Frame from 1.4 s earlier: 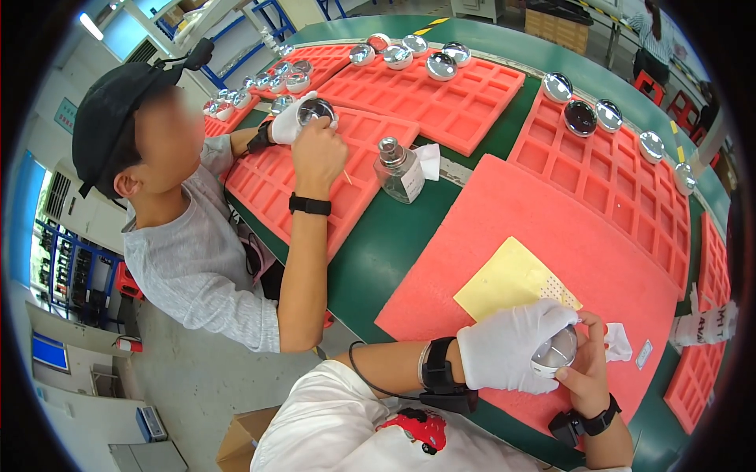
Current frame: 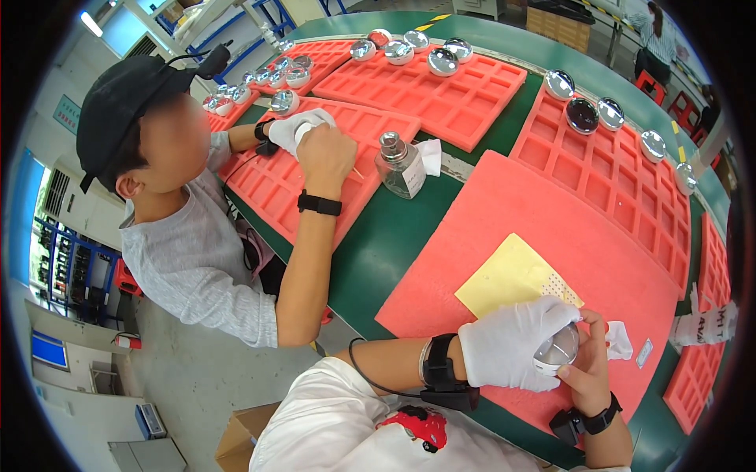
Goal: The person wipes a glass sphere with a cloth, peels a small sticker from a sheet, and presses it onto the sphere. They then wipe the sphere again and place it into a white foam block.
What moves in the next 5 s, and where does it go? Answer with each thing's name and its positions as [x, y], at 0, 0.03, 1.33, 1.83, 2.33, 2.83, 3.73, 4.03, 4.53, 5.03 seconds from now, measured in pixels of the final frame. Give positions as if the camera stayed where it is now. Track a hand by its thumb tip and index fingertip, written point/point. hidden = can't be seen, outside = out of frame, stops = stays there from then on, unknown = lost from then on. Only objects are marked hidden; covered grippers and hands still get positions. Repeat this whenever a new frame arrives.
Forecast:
shiny glass sphere with white rim: [556, 347] [556, 347] [561, 349] [561, 349] [560, 348] [560, 347] [561, 348] [575, 351] [572, 343] [572, 345]
left hand: [556, 371]/[574, 318] [556, 372]/[574, 319] [556, 373]/[575, 325] [559, 372]/[575, 324] [557, 373]/[577, 316] [555, 373]/[576, 318] [560, 369]/[574, 319] [568, 365]/[579, 316] stops

